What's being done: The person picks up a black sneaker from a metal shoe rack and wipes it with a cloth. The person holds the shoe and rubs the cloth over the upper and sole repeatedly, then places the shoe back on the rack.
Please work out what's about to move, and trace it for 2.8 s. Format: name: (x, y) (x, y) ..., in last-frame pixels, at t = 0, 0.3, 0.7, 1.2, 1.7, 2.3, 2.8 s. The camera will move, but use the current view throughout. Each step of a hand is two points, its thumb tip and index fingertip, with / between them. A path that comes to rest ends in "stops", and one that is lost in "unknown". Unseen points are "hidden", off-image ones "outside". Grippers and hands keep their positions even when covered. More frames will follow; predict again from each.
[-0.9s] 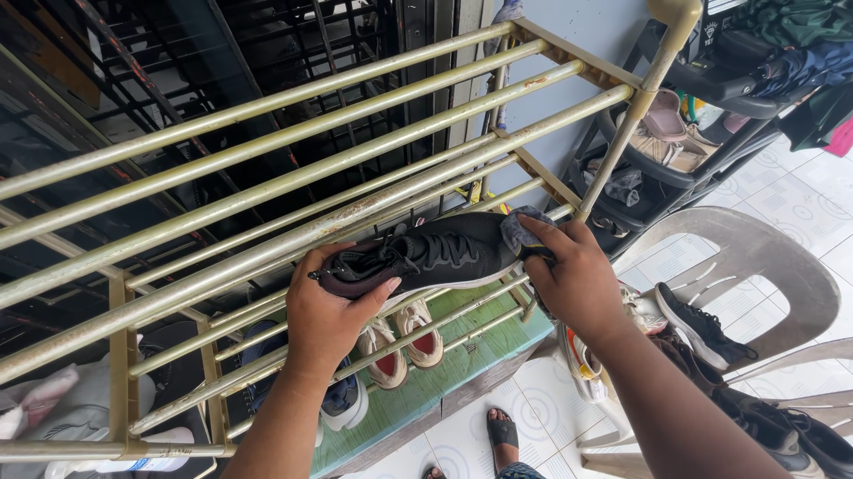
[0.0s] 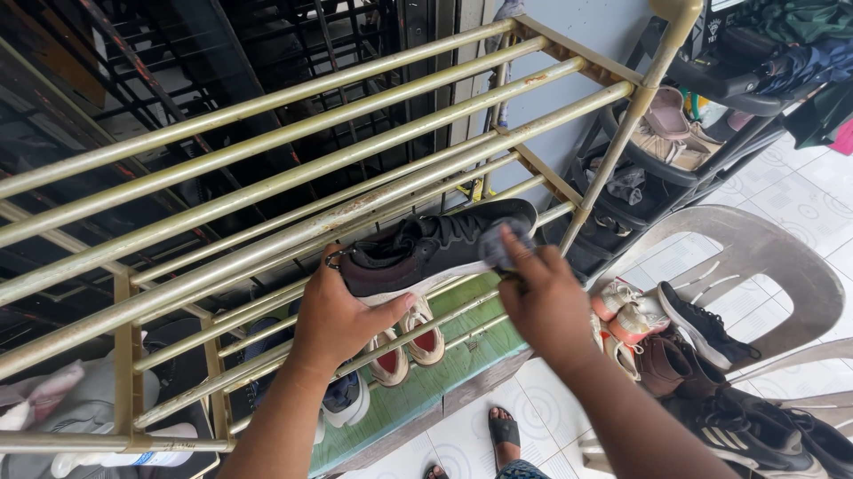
black sneaker with white sole: (437, 249) (428, 247) (433, 249) (440, 248) (437, 240) (431, 248) (460, 276)
grey cleaning cloth: (503, 245) (462, 253) (494, 237) (524, 231) (440, 258) (493, 235) (490, 274)
left hand: (410, 299)/(368, 261) (410, 293)/(368, 256) (408, 294)/(370, 257) (406, 297)/(368, 256) (410, 304)/(365, 246) (406, 299)/(369, 248) (441, 335)/(389, 299)
right hand: (506, 287)/(501, 231) (461, 302)/(456, 241) (490, 277)/(494, 224) (521, 264)/(525, 218) (432, 289)/(430, 249) (482, 247)/(513, 227) (487, 297)/(506, 273)

